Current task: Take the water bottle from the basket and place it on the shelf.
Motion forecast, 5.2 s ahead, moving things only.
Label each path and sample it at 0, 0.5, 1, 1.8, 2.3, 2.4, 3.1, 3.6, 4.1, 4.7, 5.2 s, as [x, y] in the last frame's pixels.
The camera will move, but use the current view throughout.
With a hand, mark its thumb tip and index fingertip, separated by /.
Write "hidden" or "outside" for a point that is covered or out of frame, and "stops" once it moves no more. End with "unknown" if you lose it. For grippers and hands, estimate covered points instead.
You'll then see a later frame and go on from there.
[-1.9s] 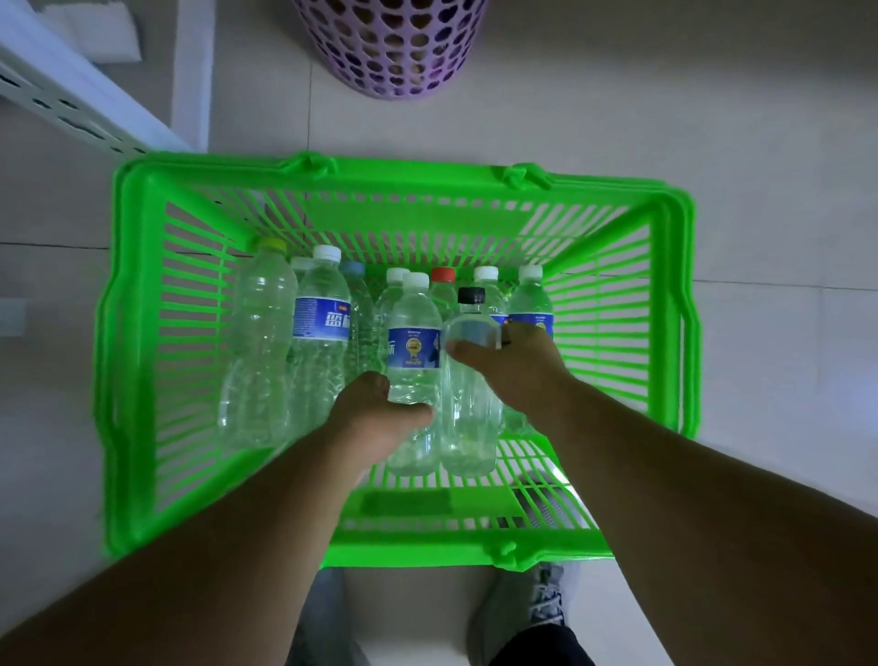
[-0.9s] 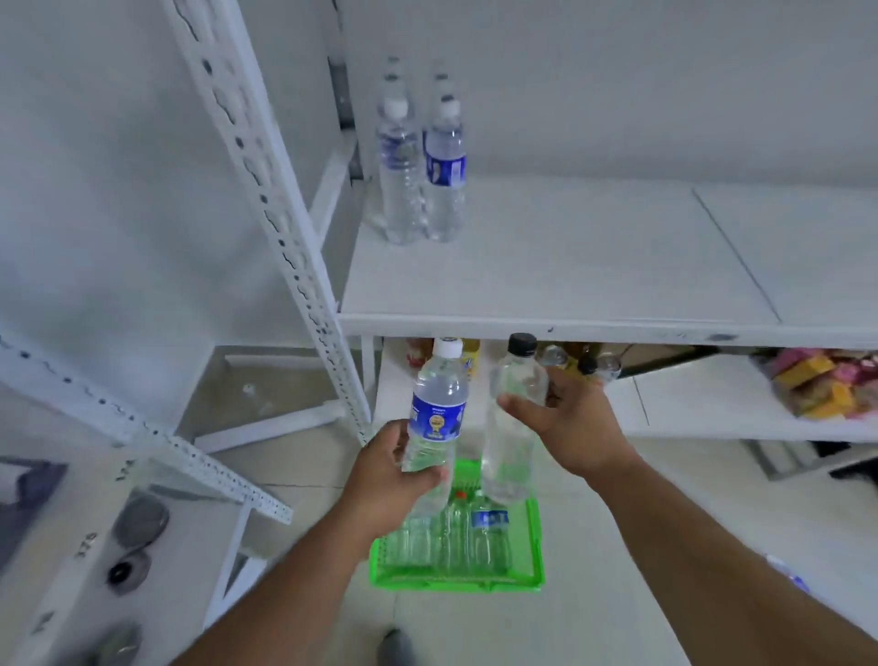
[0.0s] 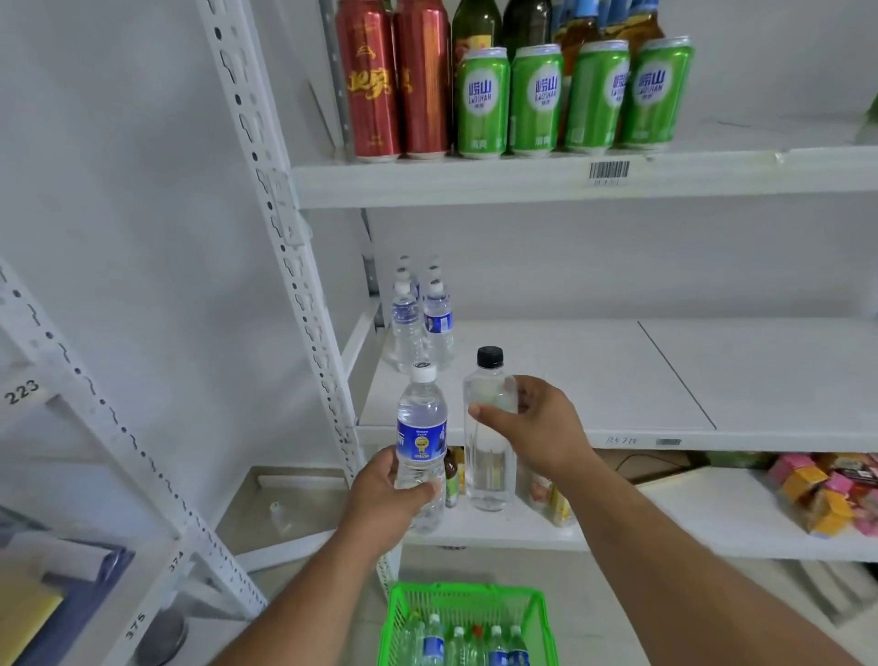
white-capped water bottle with blue label: [421, 448] [401, 384] [400, 357] [406, 347] stops
black-capped clear water bottle: [490, 430] [458, 374] [447, 352] [443, 349] stops
left hand: [436, 487]/[426, 459] [410, 413]/[402, 390] [411, 380]/[395, 361] [418, 368]/[403, 347] [414, 366]/[401, 350] [414, 367]/[400, 351] [403, 415]/[393, 382] [433, 533]/[423, 483] [412, 637]/[398, 583] [387, 659]/[376, 635] [412, 646]/[399, 637]
right hand: [471, 406]/[497, 385] [434, 349]/[461, 338] [430, 332]/[449, 320] [428, 335]/[447, 316] [428, 340]/[444, 316] [428, 344]/[450, 322] [427, 398]/[449, 376] [474, 518]/[490, 476] [475, 614]/[499, 570] [443, 649]/[465, 613] [442, 629]/[461, 616]

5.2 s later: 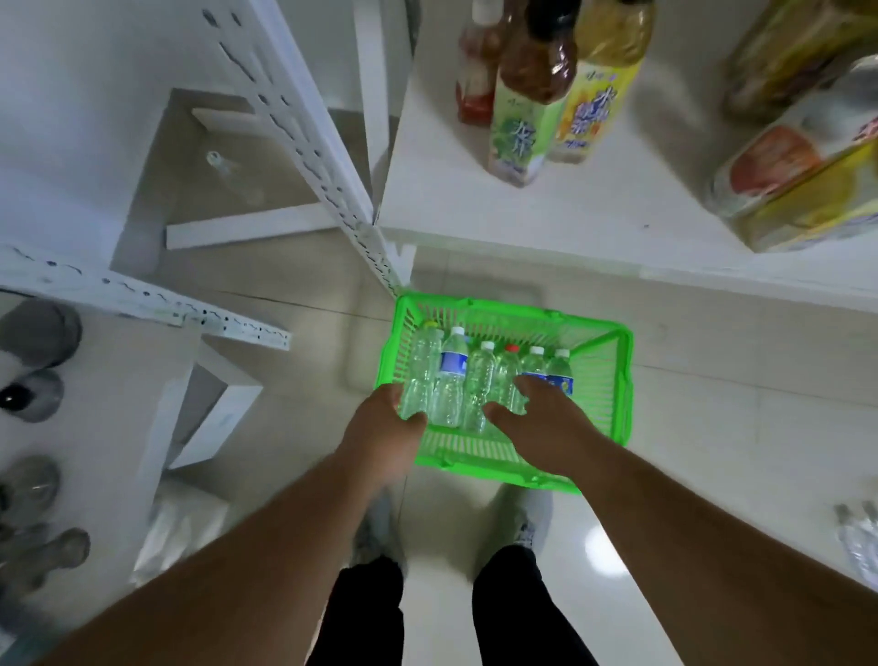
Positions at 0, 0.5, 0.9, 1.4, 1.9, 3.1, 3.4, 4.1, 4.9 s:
white-capped water bottle with blue label: [451, 376] [451, 376] [458, 376] [467, 379] [493, 356] hidden hidden hidden hidden
left hand: [423, 415]/[401, 390] [431, 387]/[420, 375] [431, 389]/[420, 370] [448, 392]/[417, 380] [454, 405]/[436, 387] unknown
right hand: [481, 404]/[514, 375] [455, 358]/[473, 366] [463, 362]/[469, 366] [460, 356]/[467, 367] [486, 327]/[492, 327] unknown

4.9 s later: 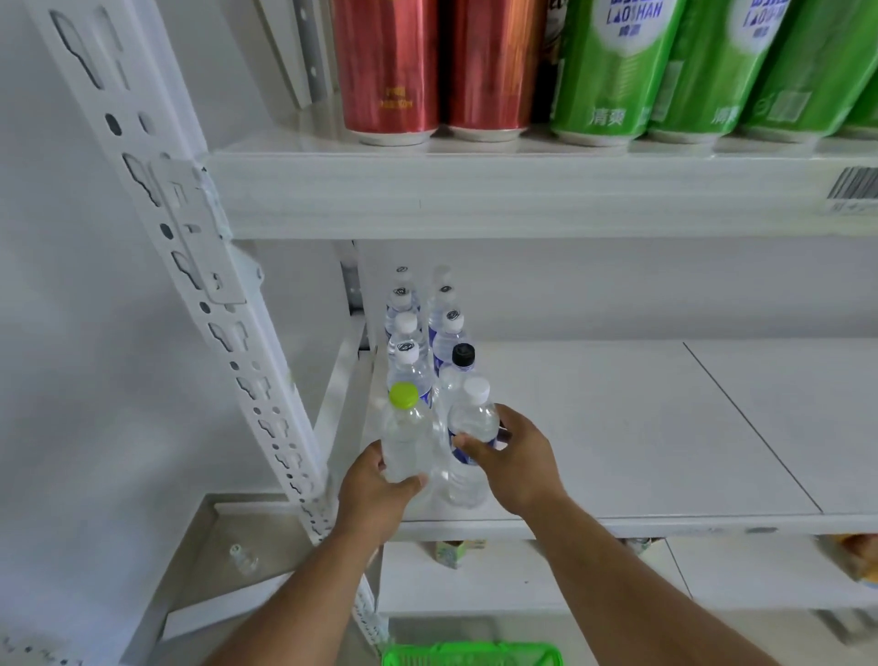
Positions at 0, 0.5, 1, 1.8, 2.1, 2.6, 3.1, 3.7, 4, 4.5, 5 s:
left hand: [425, 482]/[404, 453] [429, 472]/[402, 439] [423, 482]/[406, 454] [423, 539]/[395, 489] [449, 583]/[431, 515] outside outside outside outside outside outside
right hand: [460, 440]/[470, 432] [452, 436]/[458, 421] [459, 453]/[471, 414] [471, 479]/[502, 438] [499, 566]/[518, 501] outside outside outside outside outside outside

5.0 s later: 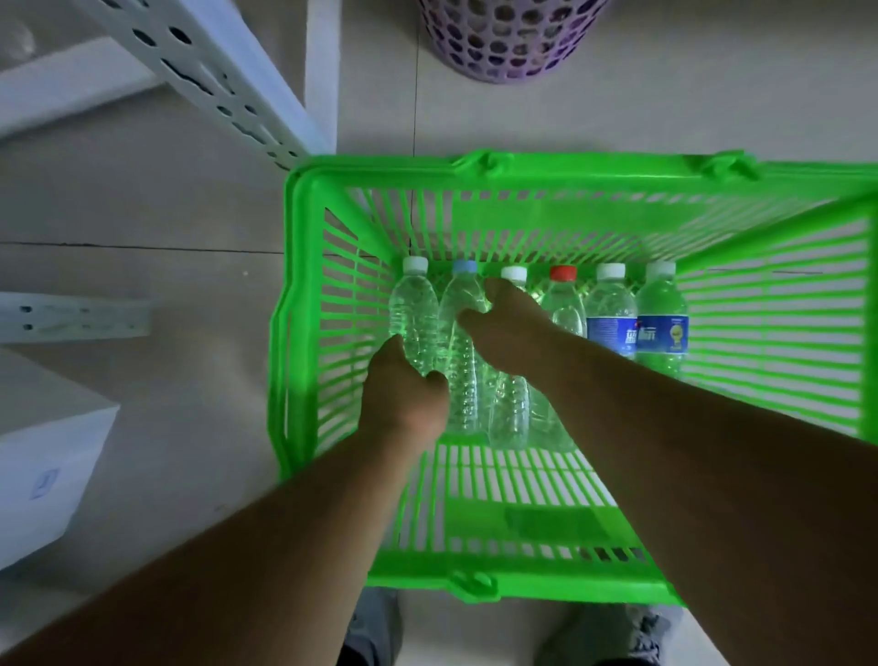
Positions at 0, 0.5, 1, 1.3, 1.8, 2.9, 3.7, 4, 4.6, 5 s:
white-capped clear water bottle without label: [413, 336] [414, 335] [430, 333] [448, 335] [477, 340] hidden hidden hidden hidden hidden
blue-capped clear water bottle: [464, 350] [457, 357] [470, 368] [477, 372] [614, 366] hidden hidden hidden hidden hidden
left hand: [433, 371]/[405, 338] [410, 379]/[390, 331] [429, 363]/[419, 364] [449, 359]/[437, 354] [490, 365]/[446, 371] unknown
right hand: [460, 306]/[467, 302] [431, 320]/[471, 298] [450, 359]/[479, 339] [447, 368]/[488, 337] [578, 338]/[585, 333] unknown

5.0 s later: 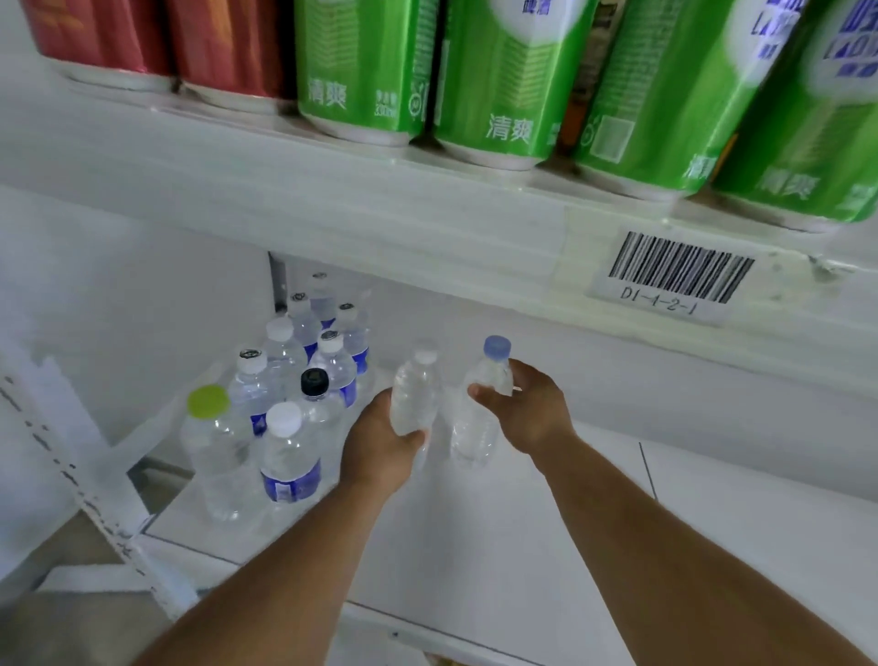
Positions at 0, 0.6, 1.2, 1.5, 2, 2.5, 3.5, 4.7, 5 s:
white-capped clear water bottle without label: [414, 402] [420, 352] stops
blue-capped clear water bottle: [483, 401] [465, 376] [462, 371] [462, 370] stops
left hand: [429, 427]/[415, 398] [429, 376]/[413, 354] [432, 373]/[415, 346] [426, 382]/[396, 348] [419, 435]/[403, 389] [365, 580]/[385, 498] outside outside outside
right hand: [475, 385]/[485, 372] [455, 359]/[470, 349] [452, 354]/[470, 346] [449, 354]/[470, 353] [452, 401]/[484, 386] [387, 573]/[428, 508] outside outside outside

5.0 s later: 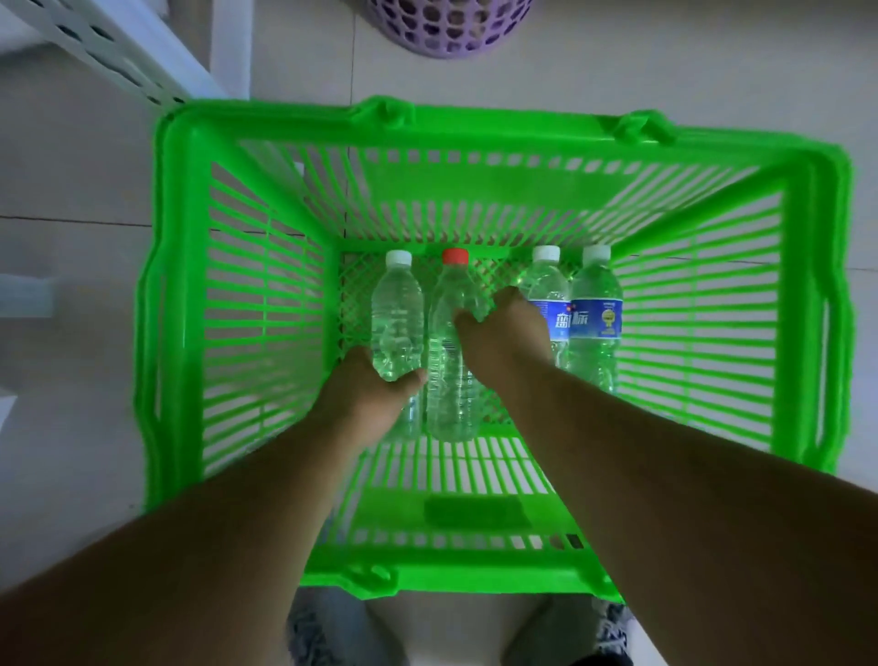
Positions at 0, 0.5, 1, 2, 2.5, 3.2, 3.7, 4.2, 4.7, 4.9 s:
white-capped clear water bottle without label: [397, 343] [377, 341] hidden hidden hidden hidden hidden hidden hidden hidden
left hand: [424, 366]/[370, 354] [402, 382]/[386, 376] unknown
right hand: [458, 308]/[493, 302] [432, 305]/[460, 314] unknown

